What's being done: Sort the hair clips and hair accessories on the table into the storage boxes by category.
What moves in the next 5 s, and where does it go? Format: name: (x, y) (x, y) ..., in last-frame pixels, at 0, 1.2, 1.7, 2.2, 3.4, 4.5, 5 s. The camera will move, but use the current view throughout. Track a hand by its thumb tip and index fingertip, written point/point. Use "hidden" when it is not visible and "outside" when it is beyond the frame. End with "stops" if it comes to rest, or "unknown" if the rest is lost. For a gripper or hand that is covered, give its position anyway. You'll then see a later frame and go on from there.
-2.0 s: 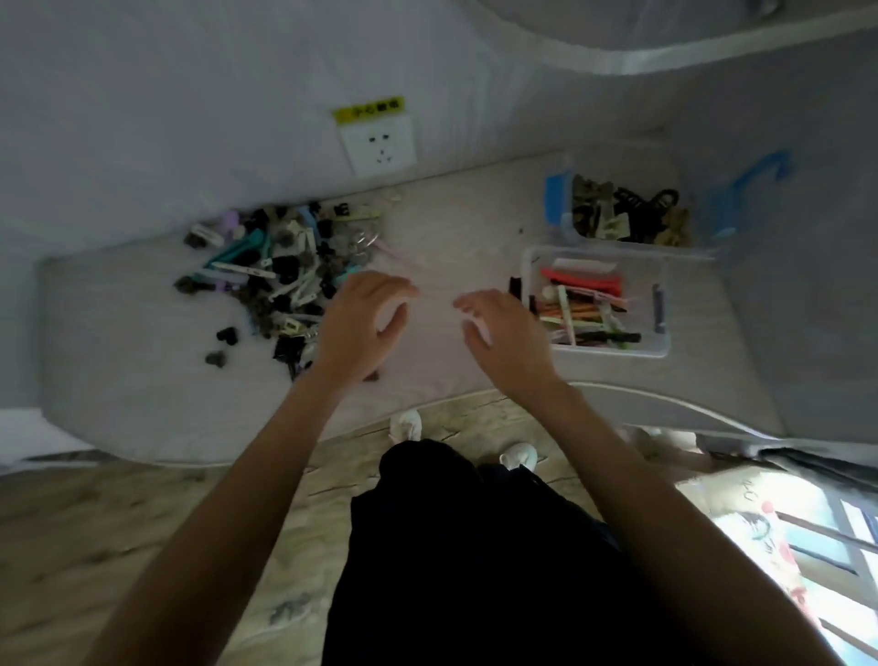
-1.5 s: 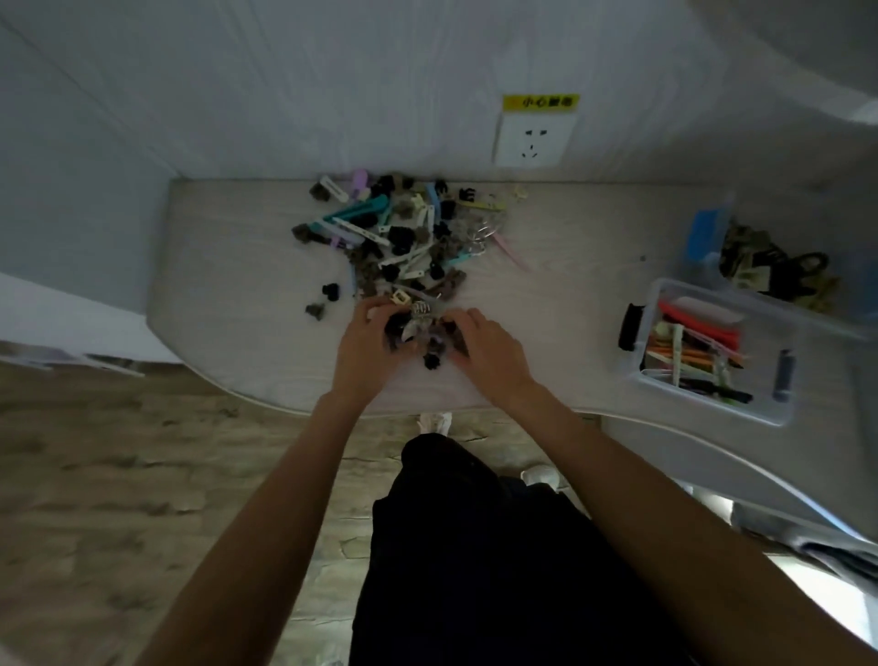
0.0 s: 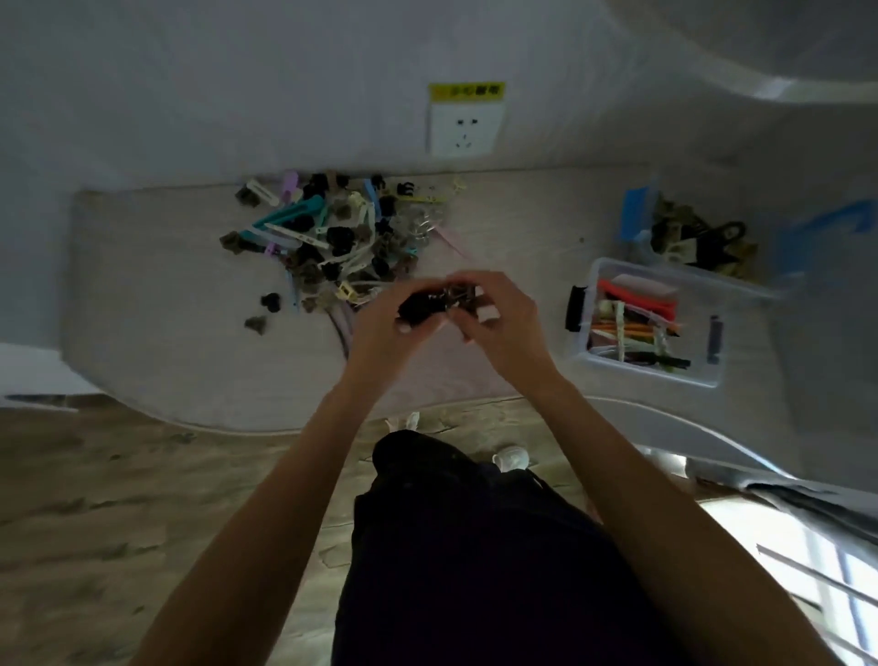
large silver metal claw clip: (420, 227) (420, 227) (423, 253) (447, 208) (711, 207) stops
small silver metal claw clip: hidden hidden (378, 314) (363, 256) (683, 241) stops
bunch of black, lilac and blue long clips: hidden hidden hidden (353, 331) (353, 331) (340, 332) (308, 335)
bunch of pink, grey and white long clips: hidden hidden hidden hidden hidden (393, 292) (392, 249)
left hand: (443, 311)/(437, 282) (424, 287)/(421, 262) (378, 317)/(365, 302) (363, 253)/(355, 242) (683, 239)/(689, 227) (361, 349)/(321, 313) (313, 343)/(300, 336)
right hand: (452, 308)/(454, 277) (497, 285)/(485, 258) (441, 261)/(429, 231) (450, 204)/(446, 197) (776, 228)/(763, 195) (414, 300)/(413, 299) (397, 255)/(404, 254)

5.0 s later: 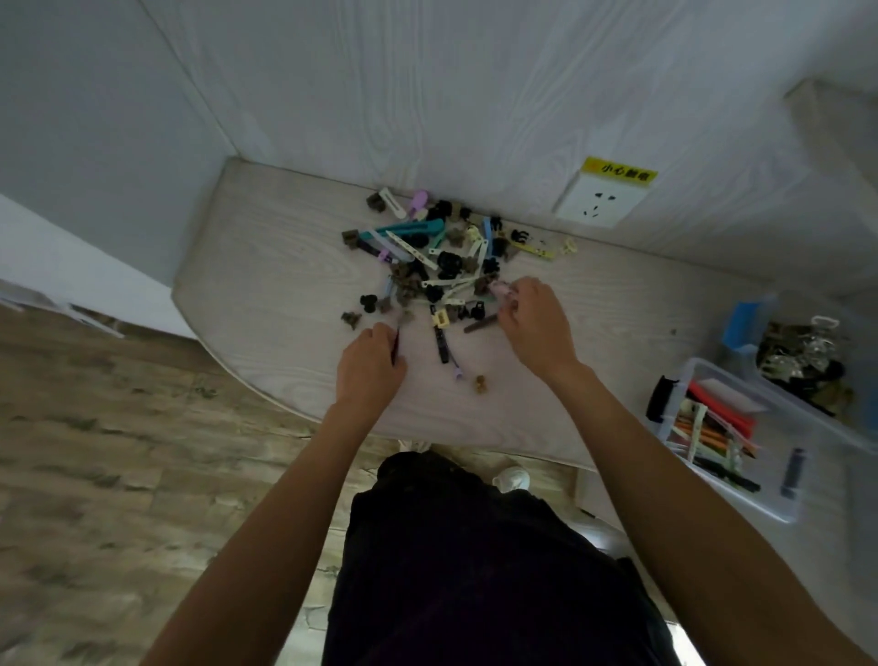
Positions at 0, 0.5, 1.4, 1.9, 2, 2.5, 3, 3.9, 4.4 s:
bunch of black, lilac and blue long clips: (395, 343) (443, 331) (423, 320) (379, 266) (380, 267) (381, 254) (450, 272) (502, 295) (747, 447)
bunch of pink, grey and white long clips: (502, 290) (497, 323) (527, 308) (522, 278) (493, 283) (461, 309) (490, 301) (660, 324) (844, 453)
left hand: (399, 352)/(388, 342) (458, 340)/(437, 325) (416, 334)/(407, 323) (392, 284)/(371, 283) (389, 287)/(369, 286) (384, 265)/(375, 267) (444, 280)/(431, 269) (506, 304)/(506, 339) (734, 447)/(730, 422)
right hand: (506, 297)/(510, 297) (504, 327)/(514, 306) (521, 314)/(538, 306) (506, 289)/(518, 287) (483, 287)/(490, 277) (464, 311)/(460, 285) (490, 309)/(489, 291) (642, 318)/(640, 332) (823, 456)/(864, 494)

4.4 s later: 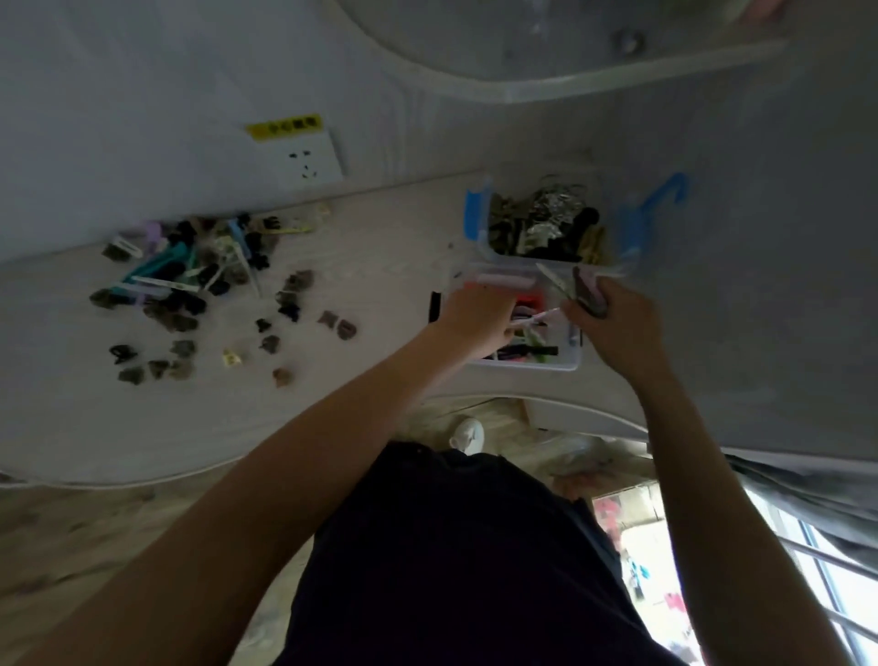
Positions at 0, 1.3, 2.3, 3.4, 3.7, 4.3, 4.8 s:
bunch of teal and purple long clips: (158, 262) (158, 262) (158, 262) (173, 274) (152, 271) (149, 286) (148, 284)
bunch of blue, yellow and green long clips: hidden (269, 228) (275, 226) (238, 232) (255, 235) (232, 237) (233, 277)
left hand: (509, 326)/(505, 305) (228, 259)/(214, 257) (229, 268)/(229, 261) (162, 294)/(146, 287) (137, 290)/(124, 288) (156, 303)/(135, 301) (132, 303)/(130, 301)
right hand: (565, 300)/(596, 317) (242, 262)/(247, 259) (271, 240)/(275, 227) (245, 232)/(256, 236) (266, 236)/(276, 234) (221, 240)/(230, 230) (228, 273)/(236, 261)

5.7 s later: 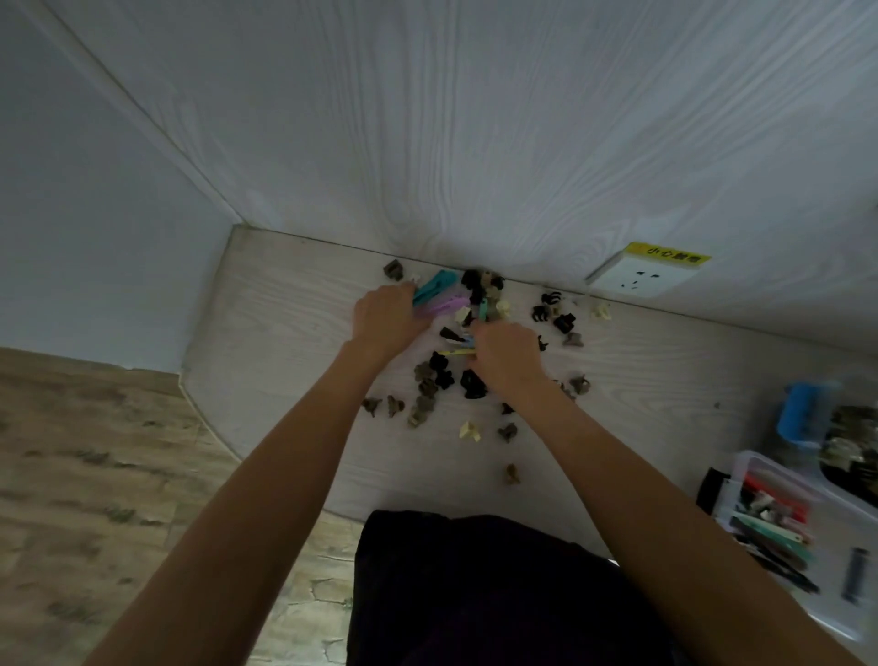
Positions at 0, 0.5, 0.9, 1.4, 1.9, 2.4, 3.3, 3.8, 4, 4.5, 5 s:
bunch of teal and purple long clips: (436, 293) (438, 306) (411, 279) (425, 295) (439, 297) (816, 520) (780, 547) stops
bunch of blue, yellow and green long clips: (462, 343) (497, 318) (488, 320) (522, 328) (558, 349) outside (766, 513) (778, 511) stops
thin pale hair clip: hidden hidden hidden hidden hidden hidden hidden hidden hidden (445, 317) (422, 341)
left hand: (434, 312)/(408, 295) (427, 326)/(405, 310) (399, 296)/(377, 278) (430, 315)/(395, 301) (443, 323)/(436, 343) (800, 522)/(767, 495) (732, 528)/(732, 482) (681, 480)/(684, 451) (528, 390)/(527, 369) (444, 320)/(447, 294) (431, 343)/(434, 325)
right hand: (476, 343)/(479, 332) (491, 321)/(511, 314) (493, 327)/(513, 324) (510, 340)/(527, 339) (550, 364)/(568, 375) outside (784, 547)/(802, 505) (791, 533)/(767, 520) (634, 426)/(619, 406) (549, 335)/(561, 311) (588, 368)/(586, 352)

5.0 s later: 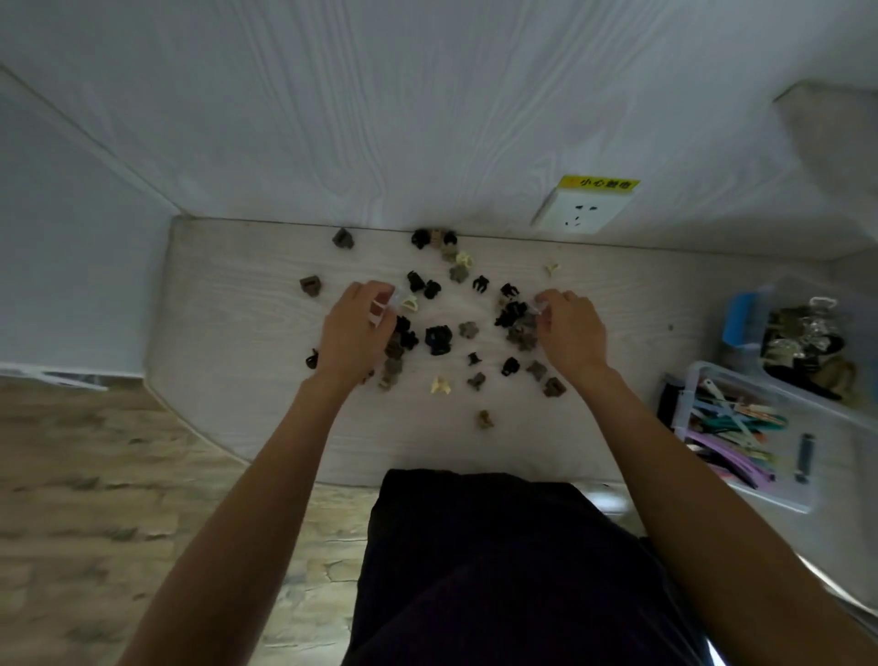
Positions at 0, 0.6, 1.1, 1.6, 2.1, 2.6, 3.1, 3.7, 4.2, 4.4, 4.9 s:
thin pale hair clip: (380, 305) (711, 426) hidden hidden hidden hidden hidden hidden hidden hidden hidden
thin white hair clip: (539, 308) (791, 430) hidden hidden hidden hidden hidden hidden hidden hidden hidden
handful of black and brown mini claw clips: hidden hidden hidden (426, 350) (472, 343) (468, 349) (468, 349) (470, 352) (475, 336) (486, 328) (699, 332)
left hand: (389, 305)/(390, 288) (700, 419)/(706, 412) (613, 402)/(606, 385) (339, 365)/(294, 344) (443, 306)/(432, 274) (390, 249)/(392, 237) (440, 342)/(409, 296) (468, 381)/(449, 327) (474, 363)/(468, 326) (484, 351)/(480, 310) (713, 347)/(735, 307)
right hand: (545, 308)/(542, 294) (785, 450)/(787, 436) (758, 420)/(742, 398) (531, 368)/(577, 331) (501, 281)/(498, 264) (429, 269)/(421, 237) (547, 381)/(577, 318) (466, 384)/(495, 323) (469, 368)/(482, 315) (489, 343)/(496, 308) (741, 346)/(755, 319)

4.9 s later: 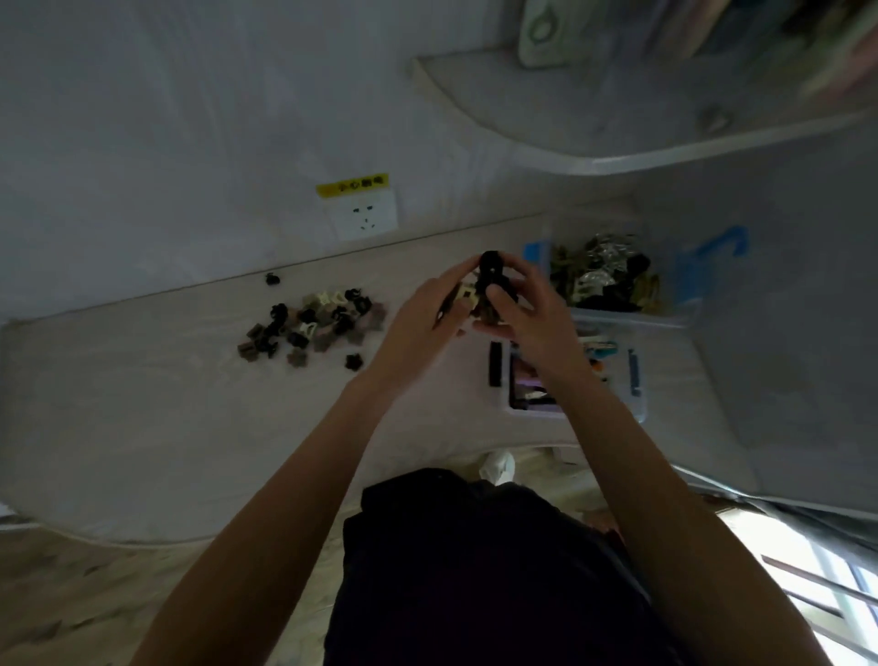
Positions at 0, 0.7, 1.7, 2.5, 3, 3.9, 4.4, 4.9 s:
handful of black and brown mini claw clips: (484, 288) (611, 273) hidden hidden hidden hidden hidden hidden
handful of dark mini claw clips: (302, 330) (302, 330) (312, 333) (345, 353) (351, 337) (603, 281) hidden hidden
cluster of cream and black mini claw clips: (333, 303) (333, 303) (320, 307) (315, 315) stops
left hand: (468, 296)/(476, 256) (592, 290)/(606, 252) (314, 376)/(268, 323) (333, 372)/(328, 339) (343, 358)/(332, 322) (592, 291)/(593, 257) (377, 379)/(319, 343) (302, 344)/(255, 265)
right hand: (488, 288)/(491, 260) (639, 267)/(649, 244) (337, 377)/(342, 284) (332, 367)/(337, 335) (349, 351)/(347, 328) (625, 296)/(614, 255) (430, 378)/(412, 341) (350, 352)/(368, 275)

